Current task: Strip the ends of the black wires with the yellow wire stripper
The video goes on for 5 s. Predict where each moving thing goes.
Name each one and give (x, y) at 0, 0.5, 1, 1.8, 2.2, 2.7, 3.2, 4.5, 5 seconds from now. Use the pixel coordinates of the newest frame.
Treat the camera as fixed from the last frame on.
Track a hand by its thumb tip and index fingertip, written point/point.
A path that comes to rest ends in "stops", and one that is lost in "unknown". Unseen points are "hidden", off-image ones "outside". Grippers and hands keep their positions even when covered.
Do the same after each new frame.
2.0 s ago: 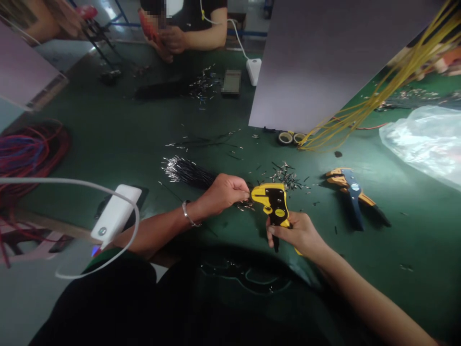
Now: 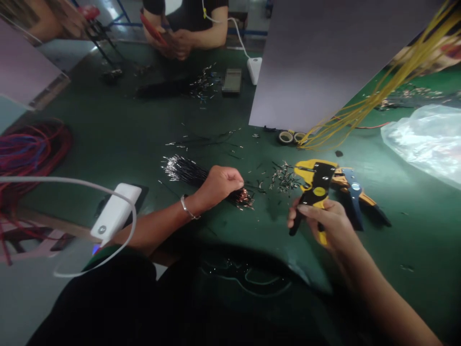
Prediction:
yellow and black wire stripper: (318, 188) (282, 203) (277, 205) (277, 206) (277, 206) (277, 206) (274, 206) (275, 208) (255, 224)
left hand: (239, 182)/(241, 186) (241, 182)/(242, 188) (246, 189)/(249, 195) (246, 190)/(250, 194) (246, 190)/(250, 193) (247, 189)/(251, 192) (246, 187)/(249, 191) (242, 181)/(246, 185) (246, 182)/(249, 187)
right hand: (295, 210)/(292, 209) (273, 224)/(267, 218) (267, 224)/(264, 220) (266, 227)/(268, 225) (269, 228)/(268, 227) (270, 227)/(269, 227) (268, 224)/(269, 223) (272, 233)/(262, 226) (258, 240)/(266, 247)

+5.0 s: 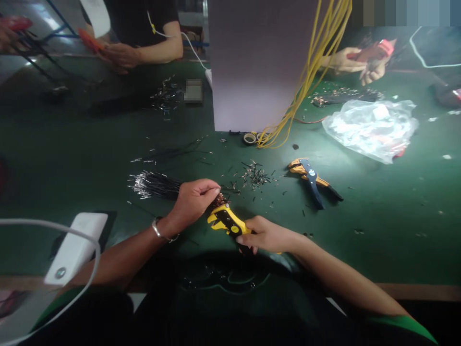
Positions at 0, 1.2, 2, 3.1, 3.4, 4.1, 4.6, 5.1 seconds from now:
thin black wire: (219, 188) (222, 194) (229, 200) (235, 199) (234, 195) (230, 195) stops
left hand: (217, 189)/(221, 193) (219, 194)/(224, 198) (230, 201)/(227, 202) (230, 200)/(229, 198) (228, 201)/(227, 194) (226, 199)/(226, 197) (225, 201)/(226, 203) (224, 200)/(224, 202)
right hand: (237, 242)/(246, 247) (245, 211)/(242, 214) (231, 202)/(229, 203) (240, 199)/(240, 200) (244, 192)/(246, 197) stops

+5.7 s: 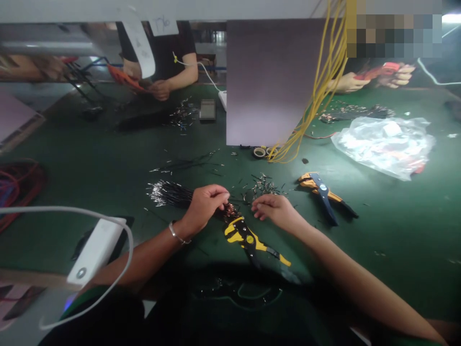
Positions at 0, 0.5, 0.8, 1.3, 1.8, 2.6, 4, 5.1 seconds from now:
yellow and black wire stripper: (249, 239) (249, 239) (249, 239) (249, 239) (249, 239) (249, 239) (249, 239) (273, 235)
left hand: (230, 195)/(231, 197) (225, 193)/(226, 193) (224, 195)/(226, 195) (225, 195)/(226, 194) (221, 193)/(223, 192) (223, 191)/(224, 190) (224, 191)/(226, 190) (227, 197)/(229, 200)
right hand: (259, 205)/(255, 206) (256, 206)/(237, 197) (266, 208)/(248, 200) (265, 209)/(250, 200) (254, 195)/(242, 189) (279, 216)/(267, 212) (267, 194)/(262, 190) (280, 251)/(280, 238)

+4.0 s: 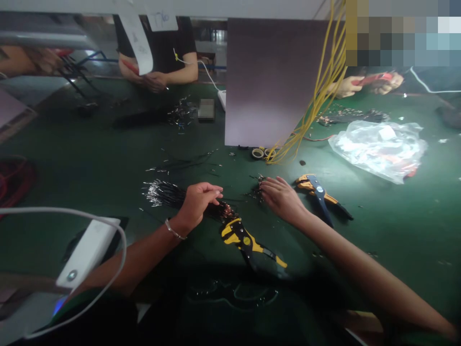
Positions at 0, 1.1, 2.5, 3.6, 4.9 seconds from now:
yellow and black wire stripper: (246, 241) (269, 237) (244, 202) (262, 219) (264, 221)
thin black wire: (223, 194) (225, 196) (236, 209) (226, 200) (229, 206)
left hand: (221, 191)/(223, 191) (224, 198)/(226, 201) (240, 213)/(238, 209) (227, 203)/(228, 204) (230, 208)/(231, 209)
right hand: (264, 195)/(258, 191) (276, 252)/(276, 239) (248, 221)/(250, 203) (257, 246)/(242, 221) (262, 250)/(247, 231)

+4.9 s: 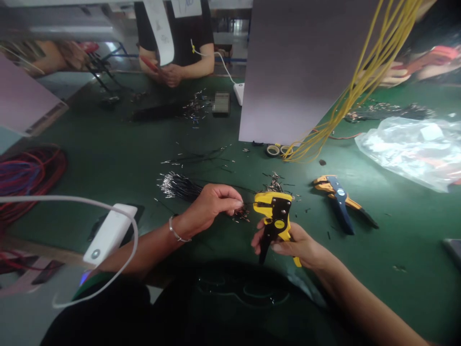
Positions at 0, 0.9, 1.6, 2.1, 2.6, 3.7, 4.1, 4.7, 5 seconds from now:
yellow and black wire stripper: (278, 220) (277, 222) (276, 224) (276, 225) (276, 226) (270, 229) (273, 229) (275, 226) (273, 222)
right hand: (274, 249)/(259, 229) (273, 251)/(261, 236) (267, 249)/(262, 239) (263, 245)/(264, 242) (263, 247)/(264, 241) (265, 241)/(263, 240) (265, 242)/(263, 242) (263, 243)/(263, 240) (262, 240)/(262, 238)

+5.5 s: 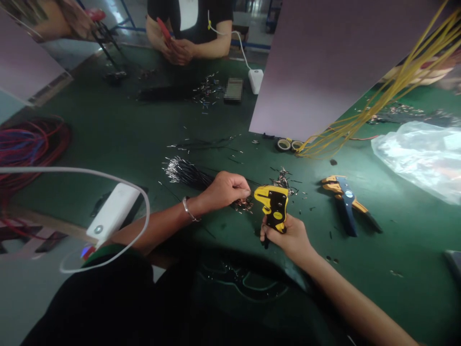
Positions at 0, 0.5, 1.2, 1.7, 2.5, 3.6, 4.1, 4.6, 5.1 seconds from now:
right hand: (264, 230)/(265, 225) (264, 228)/(266, 223) (264, 227)/(266, 221) (269, 233)/(266, 224) (274, 235)/(266, 225) (266, 234)/(265, 228) stops

